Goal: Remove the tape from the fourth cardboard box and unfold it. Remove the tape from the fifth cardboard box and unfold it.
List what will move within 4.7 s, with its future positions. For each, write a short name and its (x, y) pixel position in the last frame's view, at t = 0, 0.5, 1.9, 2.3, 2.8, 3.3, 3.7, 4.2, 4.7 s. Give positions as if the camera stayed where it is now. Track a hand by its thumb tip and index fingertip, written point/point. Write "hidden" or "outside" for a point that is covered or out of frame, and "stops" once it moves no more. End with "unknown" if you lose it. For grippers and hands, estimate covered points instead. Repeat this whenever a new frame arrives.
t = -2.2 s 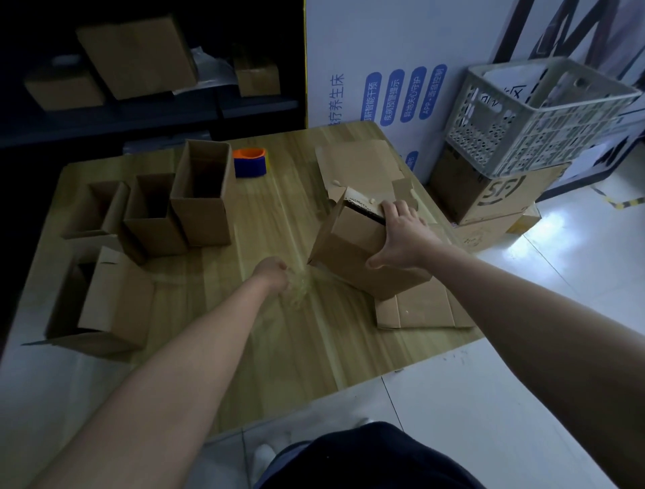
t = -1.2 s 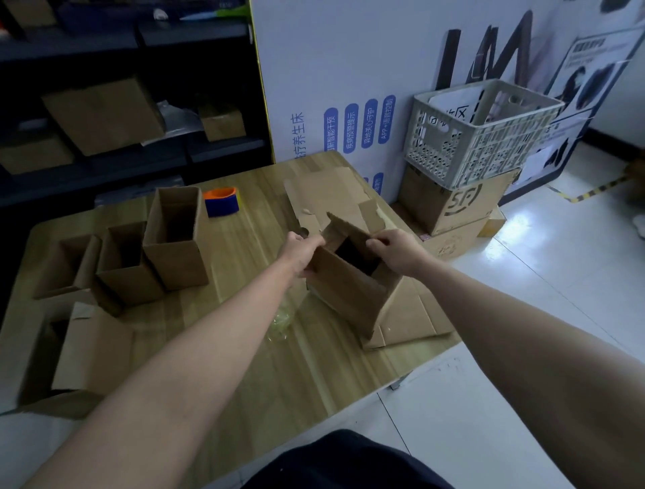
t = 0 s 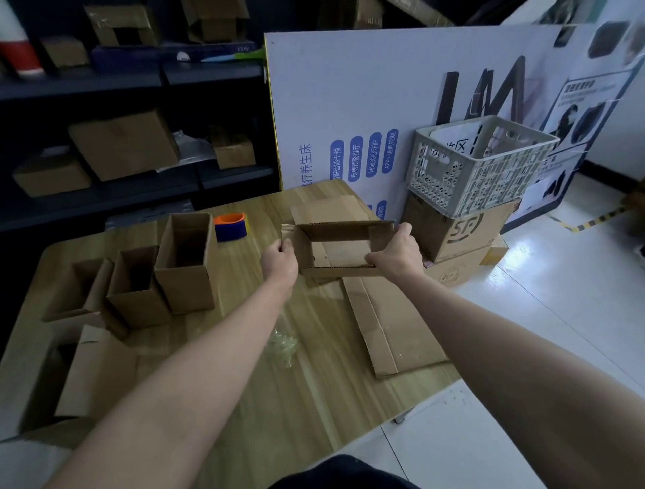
brown cardboard box with torn flap edge: (338, 249) (329, 248) (353, 304) (348, 282) (278, 264) (268, 273) (263, 270) stops
tall brown cardboard box: (187, 262) (187, 262) (187, 262) (187, 262) (187, 262) (187, 262) (187, 262) (176, 260) (183, 239)
left hand: (285, 241)/(298, 249) (274, 239)/(284, 243) (309, 296)/(302, 291) (320, 315)/(317, 317) (257, 289)/(241, 289) (250, 302)/(243, 285) (234, 287)/(240, 273) (162, 276)/(171, 268) (152, 272)/(121, 245)
right hand: (369, 255)/(395, 231) (357, 247)/(390, 232) (374, 292)/(391, 288) (378, 264)/(384, 262) (304, 262)/(310, 255) (295, 286)/(291, 275) (268, 260)/(267, 252) (179, 272)/(172, 247) (167, 227)/(176, 234)

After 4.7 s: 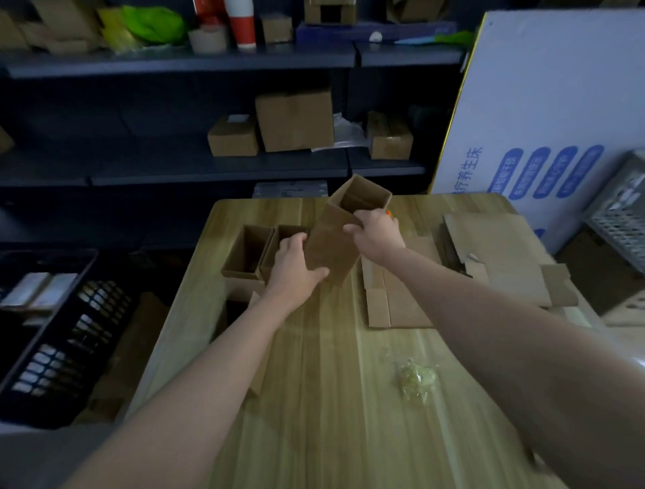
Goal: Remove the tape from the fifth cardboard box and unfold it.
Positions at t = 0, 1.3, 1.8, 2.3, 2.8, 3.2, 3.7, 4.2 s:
tall brown cardboard box: (343, 230) (590, 359) (585, 361) (586, 364) (582, 365) stops
left hand: (329, 265)/(305, 229) (592, 342)/(582, 323) (595, 338)/(570, 320) (594, 344)/(588, 337) (604, 335)/(603, 337) (589, 324)/(590, 322) (609, 334)/(609, 320) (583, 313)/(592, 313)
right hand: (347, 221)/(351, 229) (641, 345)/outside (603, 360)/(617, 301) (608, 364)/(611, 303) (605, 365)/(610, 303) (607, 360)/(612, 301) (607, 358)/(612, 301) (615, 360)/(615, 301)

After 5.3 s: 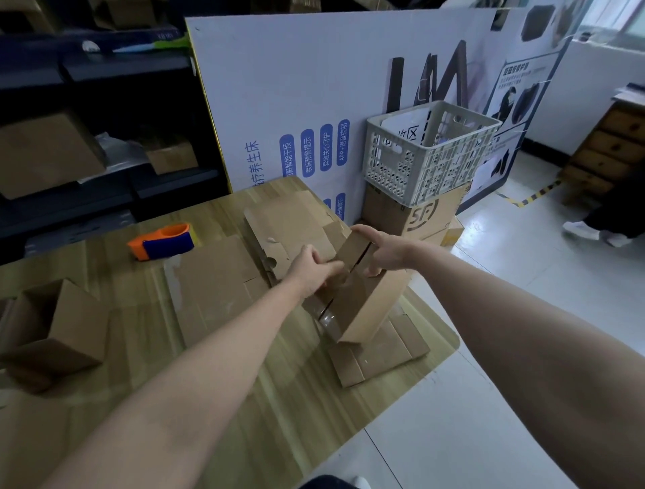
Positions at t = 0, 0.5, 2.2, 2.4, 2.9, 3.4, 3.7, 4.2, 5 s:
tall brown cardboard box: (361, 287) (370, 290) (308, 248) (297, 245) (282, 273) (283, 296) (274, 302) (283, 299) (283, 299)
crumpled wad of clear tape: (243, 375) (243, 375) (243, 375) (243, 375) (243, 375) (243, 375) (234, 376) (223, 384) (221, 383)
strip of clear tape: (329, 315) hidden (168, 308) (176, 320) (219, 367) (208, 366) (225, 370) (204, 372) (202, 379)
left hand: (343, 265)/(322, 264) (361, 273)/(356, 271) (121, 312)/(118, 306) (171, 315)/(173, 316) (236, 366)/(245, 361) (237, 367)/(241, 370) (223, 375)/(232, 368) (211, 390)/(222, 376) (192, 390)/(185, 367)
right hand: (370, 272)/(352, 226) (382, 305)/(360, 237) (320, 275)/(329, 215) (306, 272)/(316, 215) (295, 297)/(298, 236) (291, 323)/(293, 264) (266, 319)/(265, 267) (250, 370)/(228, 370) (239, 365)/(230, 359)

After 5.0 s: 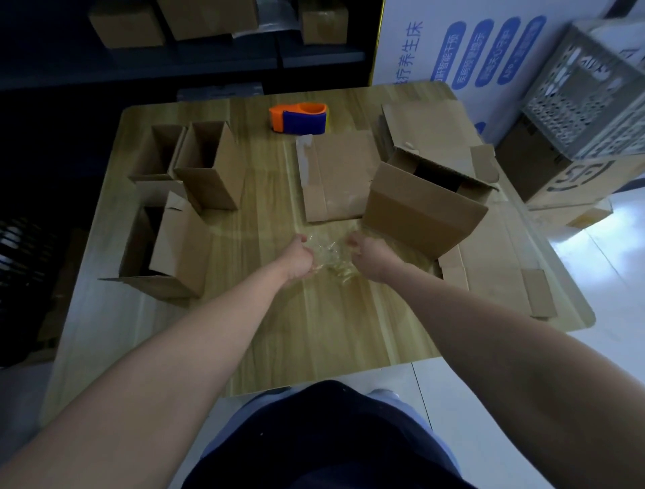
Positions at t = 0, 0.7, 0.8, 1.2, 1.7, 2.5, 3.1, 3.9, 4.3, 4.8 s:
tall brown cardboard box: (427, 204) (427, 204) (427, 204) (427, 204) (427, 204) (424, 207) (420, 191) (376, 146) (361, 124) (322, 128)
left hand: (312, 258)/(306, 238) (309, 250)/(311, 243) (313, 253)/(318, 245) (312, 238)/(317, 228) (297, 203)/(308, 197) (401, 169)/(395, 170) (397, 177)/(372, 167) (307, 120)/(322, 130) (288, 111)/(304, 114) (277, 99)/(255, 140)
right hand: (357, 253)/(347, 246) (341, 273)/(331, 272) (341, 273)/(328, 270) (340, 271)/(328, 274) (357, 250)/(336, 239) (442, 162)/(447, 144) (454, 148)/(452, 156) (413, 111)/(444, 87) (394, 125)/(425, 110) (386, 120)/(395, 136)

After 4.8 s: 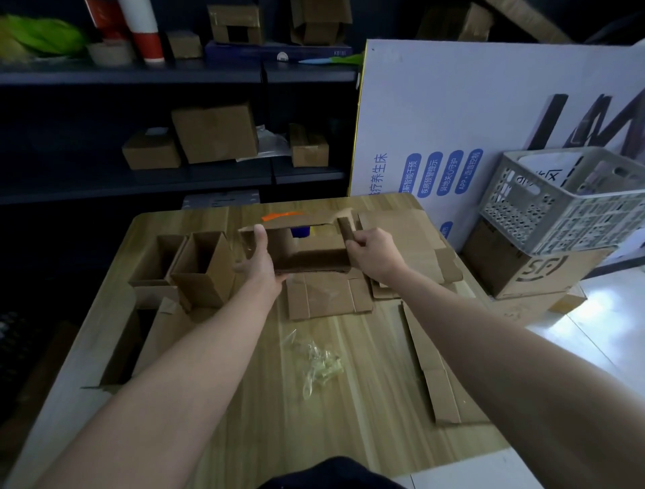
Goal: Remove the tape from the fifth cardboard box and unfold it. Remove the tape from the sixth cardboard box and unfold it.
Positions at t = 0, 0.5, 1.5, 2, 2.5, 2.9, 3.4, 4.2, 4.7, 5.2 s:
tall brown cardboard box: (300, 245) (302, 240) (334, 297) (343, 303) (345, 268) (324, 273) (317, 272) stops
small cardboard box with tuck lid: (146, 338) (146, 338) (146, 338) (146, 338) (146, 338) (146, 338) (146, 338) (141, 351) (188, 323) (326, 296)
left hand: (263, 226)/(245, 252) (270, 257)/(252, 250) (253, 243)/(271, 243) (307, 305)/(294, 306) (312, 289)/(297, 280) (298, 294)/(288, 279) (289, 292)/(291, 275) (111, 298)/(122, 290) (137, 265)/(137, 249) (309, 304)/(286, 260)
right hand: (351, 242)/(357, 257) (350, 281)/(348, 273) (345, 254)/(364, 243) (380, 298)/(387, 301) (378, 274)/(382, 264) (347, 280)/(351, 259) (338, 284)/(339, 274) (174, 344)/(143, 345) (193, 303)/(189, 296) (345, 280)/(344, 269)

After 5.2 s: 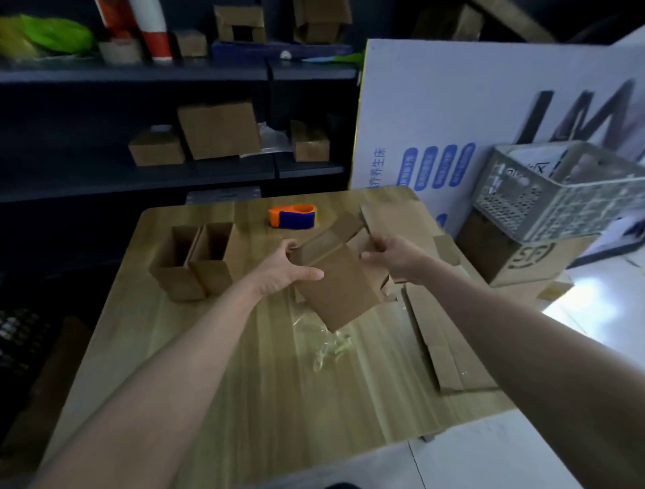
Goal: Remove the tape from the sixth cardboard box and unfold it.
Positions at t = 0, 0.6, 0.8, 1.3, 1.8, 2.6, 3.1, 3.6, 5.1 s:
small cardboard box with tuck lid: (341, 274) (384, 276) (388, 283) (405, 303) (392, 280) (409, 279) (422, 305) (416, 302) (414, 303)
left hand: (329, 279)/(303, 243) (382, 285)/(370, 244) (365, 270)/(361, 258) (398, 297)/(381, 264) (385, 252)/(367, 265) (387, 275)/(385, 267) (400, 297)/(397, 285) (396, 289)/(393, 287) (393, 289)/(389, 291)
right hand: (359, 258)/(357, 250) (396, 291)/(395, 231) (398, 297)/(396, 241) (412, 307)/(412, 266) (419, 266)/(432, 236) (426, 257)/(428, 257) (436, 305)/(437, 256) (421, 303)/(419, 264) (422, 302)/(418, 265)

